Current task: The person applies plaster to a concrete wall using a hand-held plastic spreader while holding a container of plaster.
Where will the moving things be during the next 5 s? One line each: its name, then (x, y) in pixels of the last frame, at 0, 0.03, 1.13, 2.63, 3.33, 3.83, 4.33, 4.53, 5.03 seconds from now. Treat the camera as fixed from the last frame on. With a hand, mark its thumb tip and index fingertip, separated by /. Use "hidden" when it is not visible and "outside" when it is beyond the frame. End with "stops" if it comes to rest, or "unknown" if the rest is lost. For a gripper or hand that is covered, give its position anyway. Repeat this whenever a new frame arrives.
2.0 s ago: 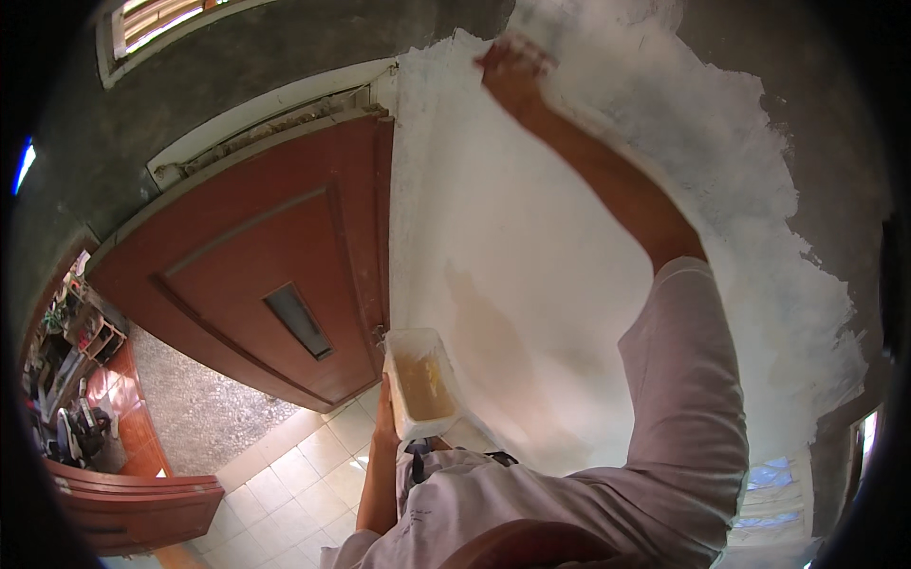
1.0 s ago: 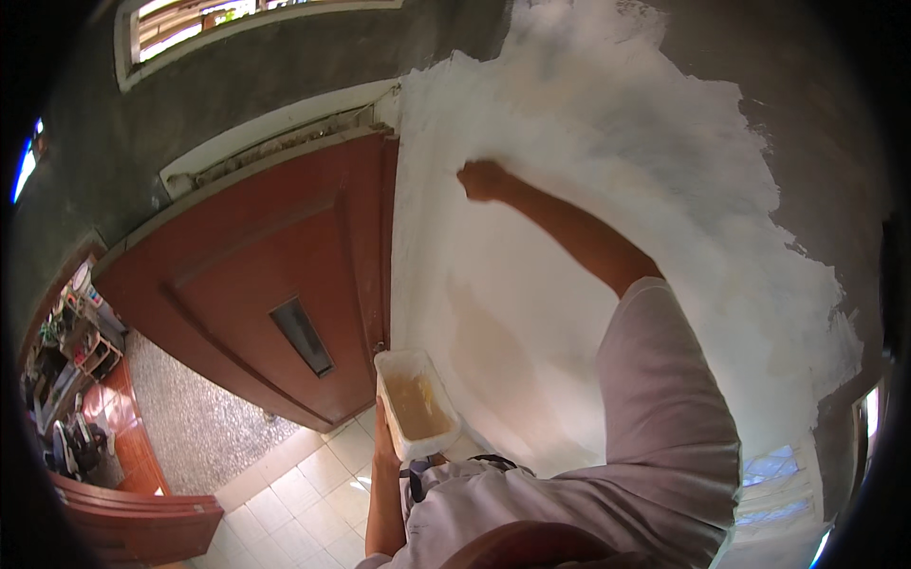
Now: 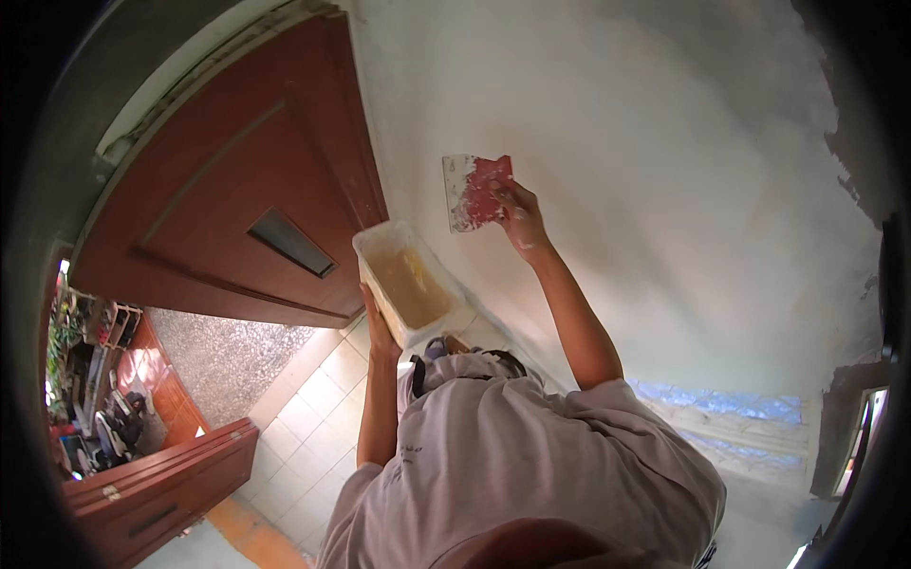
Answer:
red plastic spreader: (475, 192) (483, 200) (570, 281) (537, 290) (557, 294) (565, 298) (550, 294) (556, 299) (536, 302)
translucent plastic plaster tub: (407, 283) (409, 282) (492, 273) (498, 282) (515, 279) (507, 287) (504, 293) (507, 295) (520, 290)
left hand: (363, 285)/(391, 265) (367, 281)/(394, 262) (449, 259)/(474, 241) (437, 274)/(465, 250) (460, 286)/(472, 248) (465, 276)/(472, 252) (481, 282)/(472, 255) (484, 280)/(469, 254) (501, 285)/(483, 254)
right hand: (493, 188)/(485, 186) (500, 196)/(493, 193) (579, 294)/(583, 295) (541, 303)/(546, 305) (562, 312)/(565, 311) (572, 315)/(578, 313) (561, 319)/(563, 312) (557, 315)/(558, 310) (543, 311)/(540, 293)

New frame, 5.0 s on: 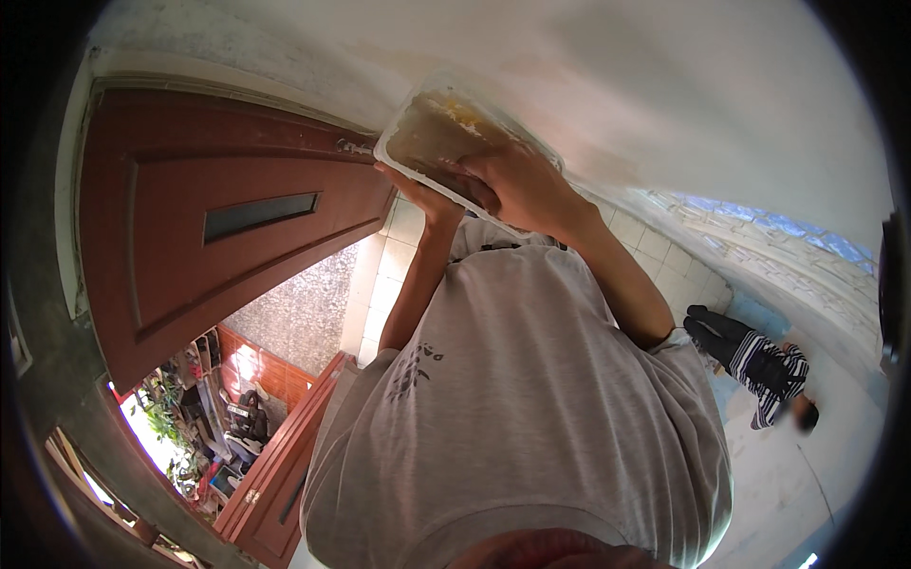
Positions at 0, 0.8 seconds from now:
red plastic spreader: (463, 168) (461, 116)
left hand: (425, 159)/(398, 132) (376, 154)/(413, 114)
right hand: (478, 175)/(462, 156) (484, 150)/(494, 154)

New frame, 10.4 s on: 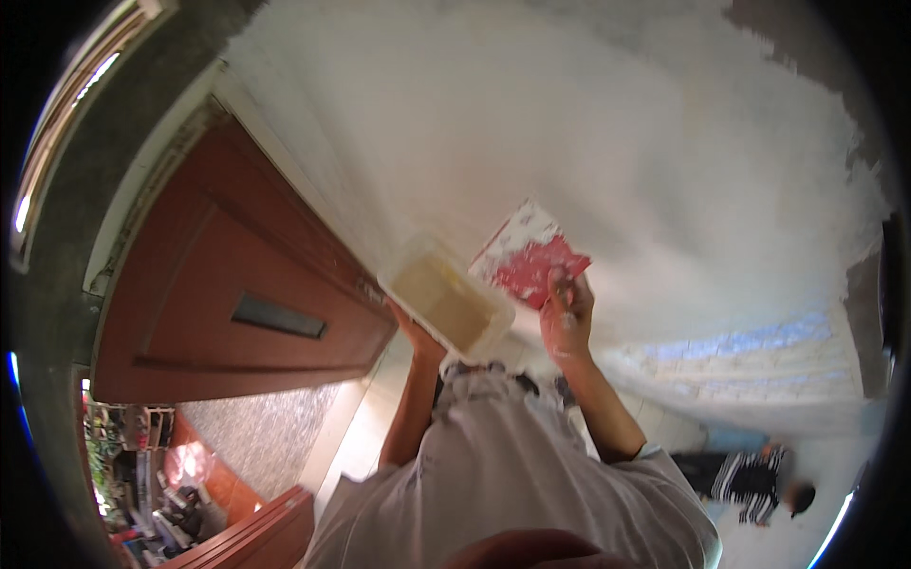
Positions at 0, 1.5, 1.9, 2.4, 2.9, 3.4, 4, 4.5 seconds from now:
red plastic spreader: (528, 256) (636, 225) hidden (689, 71) (684, 67) (746, 5) (780, 5) hidden
translucent plastic plaster tub: (446, 299) (514, 280) (512, 277) (537, 267) (531, 288) (522, 276) (537, 282) (530, 281)
left hand: (388, 298)/(415, 270) (461, 257)/(497, 247) (458, 259)/(496, 245) (487, 249)/(525, 238) (476, 271)/(510, 256) (477, 266)/(503, 250) (486, 262)/(522, 253) (475, 264)/(511, 254)
right hand: (549, 277)/(546, 259) (662, 232)/(660, 210) unknown

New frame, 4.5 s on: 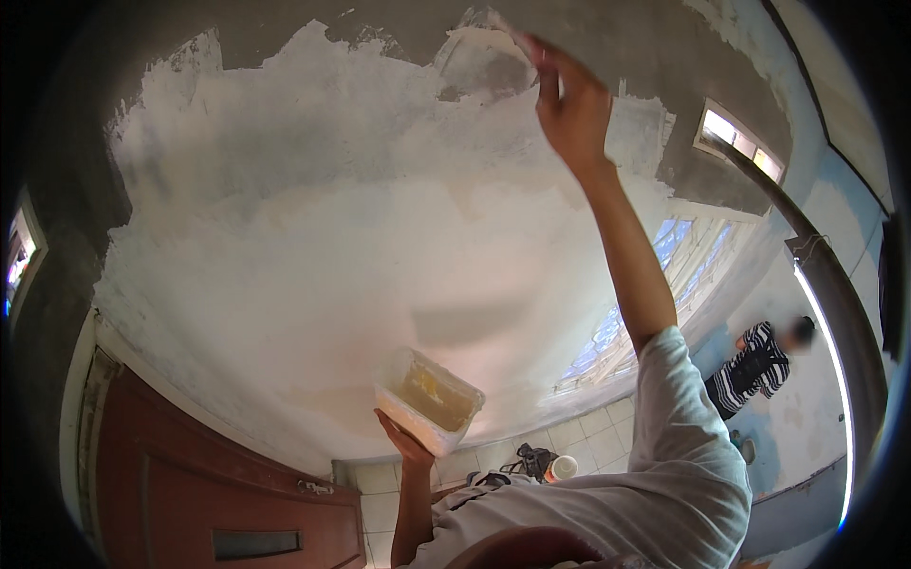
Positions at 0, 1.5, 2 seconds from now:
red plastic spreader: (520, 41) outside (474, 130)
right hand: (549, 67)/(534, 46) (501, 29)/(471, 8) (511, 155)/(483, 130)

